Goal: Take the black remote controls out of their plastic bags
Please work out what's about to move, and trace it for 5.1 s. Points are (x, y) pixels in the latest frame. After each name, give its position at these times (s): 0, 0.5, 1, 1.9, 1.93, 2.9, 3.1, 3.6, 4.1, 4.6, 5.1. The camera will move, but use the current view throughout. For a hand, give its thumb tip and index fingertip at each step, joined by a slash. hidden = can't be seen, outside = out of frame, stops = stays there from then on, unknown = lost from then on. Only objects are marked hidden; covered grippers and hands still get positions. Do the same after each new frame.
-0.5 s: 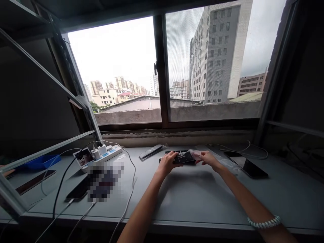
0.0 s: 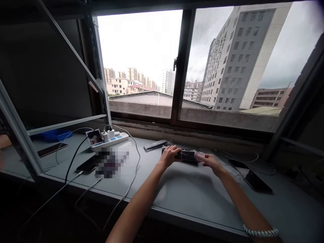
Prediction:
black remote control: (188, 156) (189, 156) (190, 155) (208, 153) (207, 154) (192, 156) (189, 156) (187, 160) stops
clear plastic bag: (191, 155) (191, 156) (192, 155) (181, 149) (181, 149) (179, 137) (185, 145) (180, 142) (179, 144) (180, 146) (178, 143)
left hand: (181, 159)/(181, 152) (182, 162)/(181, 153) (182, 160)/(182, 152) (171, 145)/(171, 149) (170, 145)/(170, 149) (174, 151)/(170, 149) (173, 150)/(172, 150) (169, 146)/(169, 150) stops
right hand: (196, 155)/(195, 158) (197, 156)/(195, 157) (197, 155)/(195, 156) (225, 146)/(218, 149) (225, 145)/(217, 149) (204, 149)/(201, 148) (194, 157)/(196, 149) (192, 166)/(194, 160) (192, 165)/(195, 160) (191, 164)/(199, 163) (190, 163)/(196, 163)

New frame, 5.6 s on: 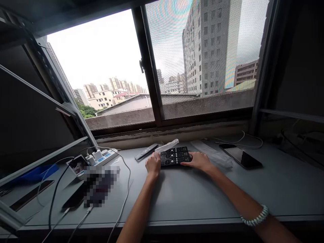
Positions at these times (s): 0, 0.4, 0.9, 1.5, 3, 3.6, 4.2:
clear plastic bag: (168, 146) (165, 144) (170, 149) (168, 149) (166, 149) (172, 151) (180, 156)
left hand: (157, 153)/(158, 157) (155, 152)/(155, 154) (160, 153)/(159, 157) (158, 154)/(156, 156) (158, 155)/(156, 156) (162, 155)/(162, 154) (172, 160)/(174, 155)
right hand: (181, 163)/(187, 158) (182, 162)/(188, 149) (182, 164)/(188, 154) (183, 165)/(191, 161) (184, 164)/(195, 165) (187, 150)/(192, 157) (182, 151)/(183, 154)

